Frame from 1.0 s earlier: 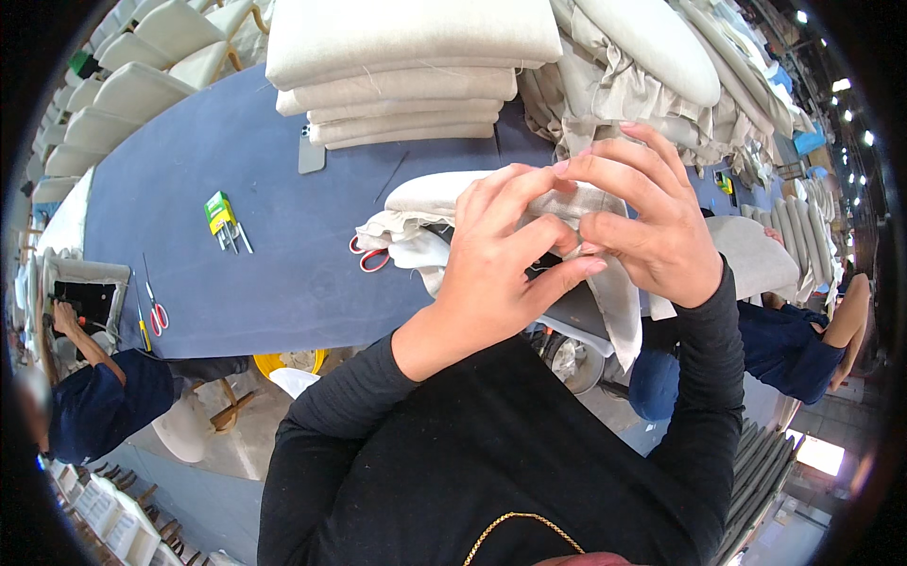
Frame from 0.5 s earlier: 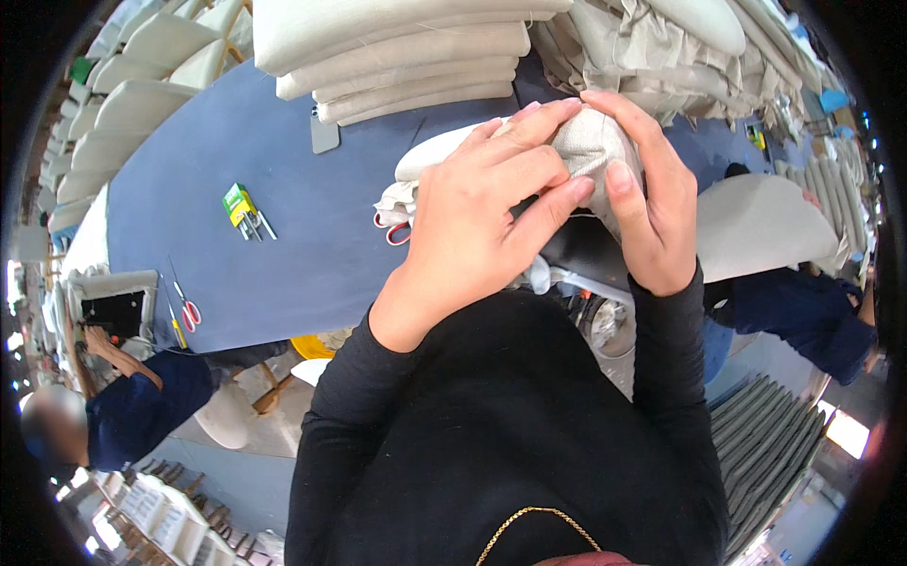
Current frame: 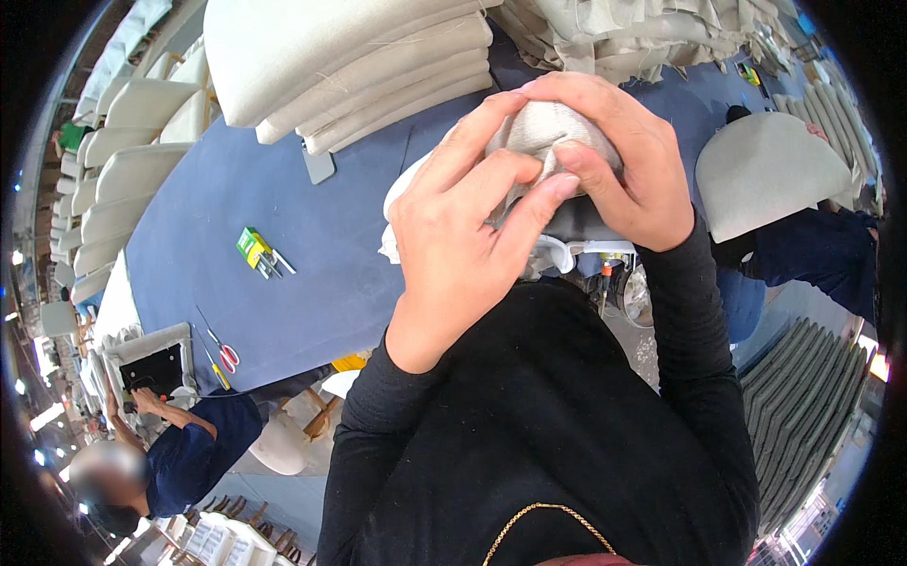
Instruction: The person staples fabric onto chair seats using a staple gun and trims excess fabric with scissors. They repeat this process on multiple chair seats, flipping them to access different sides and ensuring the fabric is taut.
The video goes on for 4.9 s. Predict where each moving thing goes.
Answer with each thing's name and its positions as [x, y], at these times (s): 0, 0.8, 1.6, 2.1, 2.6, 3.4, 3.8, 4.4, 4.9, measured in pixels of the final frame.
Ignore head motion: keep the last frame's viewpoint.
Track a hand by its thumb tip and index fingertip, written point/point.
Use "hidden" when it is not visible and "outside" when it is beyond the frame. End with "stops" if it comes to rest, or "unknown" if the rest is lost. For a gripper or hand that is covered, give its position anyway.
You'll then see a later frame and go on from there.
beige fabric chair seat with black underside: [536, 191] [550, 180] [540, 197] [444, 219] [464, 222] [453, 245] [523, 253] [518, 237] [501, 244]
yellow pneumatic staple gun: hidden [630, 243] [630, 243] [611, 211] [626, 197] [618, 197] [603, 245] stops
left hand: [552, 176]/[531, 170] [512, 148]/[499, 155] [504, 168]/[465, 98] [341, 202]/[287, 156] [405, 181]/[350, 106] [374, 247]/[326, 186] [517, 273]/[502, 186] [542, 235]/[513, 233] [526, 239]/[502, 246]
right hand: [557, 144]/[539, 91] [520, 135]/[500, 68] [549, 129]/[527, 93] [602, 249]/[615, 218] [629, 192]/[608, 189] [603, 216]/[623, 198] [612, 195]/[586, 113] [537, 194]/[485, 134] [514, 199]/[468, 135]

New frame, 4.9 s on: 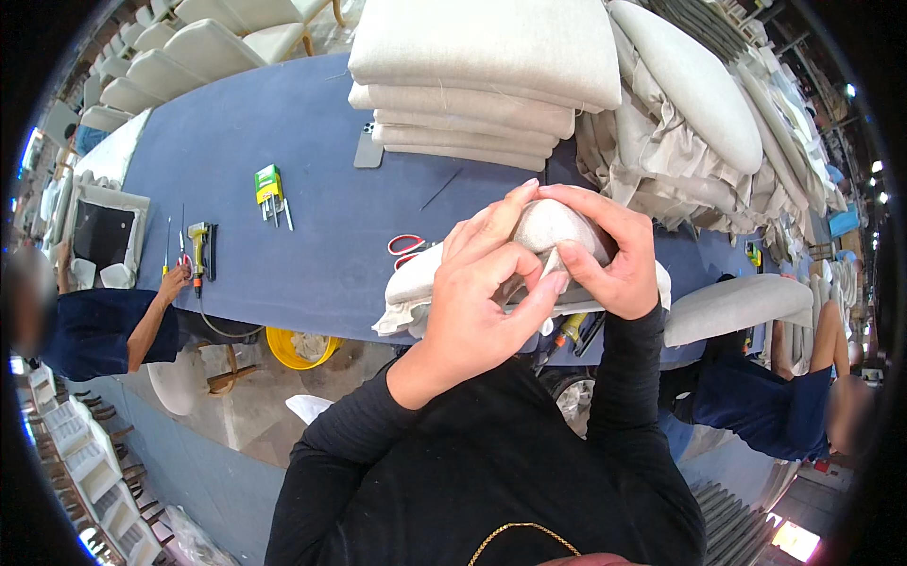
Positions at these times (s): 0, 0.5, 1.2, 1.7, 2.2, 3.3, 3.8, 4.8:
beige fabric chair seat with black underside: [533, 276] [541, 277] [534, 274] [492, 252] [499, 252] [534, 240] [562, 269] [587, 325]
yellow pneumatic staple gun: [580, 327] [580, 327] [580, 327] [580, 327] [588, 303] [579, 298] [594, 320] hidden
left hand: [552, 281]/[532, 278] [540, 276]/[528, 273] [504, 258]/[481, 266] [423, 193]/[408, 139] [440, 181]/[423, 127] [514, 209]/[504, 147] [555, 293]/[548, 208] [642, 392]/[711, 342]
right hand: [558, 249]/[550, 191] [559, 254]/[555, 195] [520, 254]/[531, 194] [584, 245]/[587, 232] [561, 320]/[586, 300] [540, 287]/[514, 271] [578, 332]/[595, 318] [662, 324]/[652, 297]

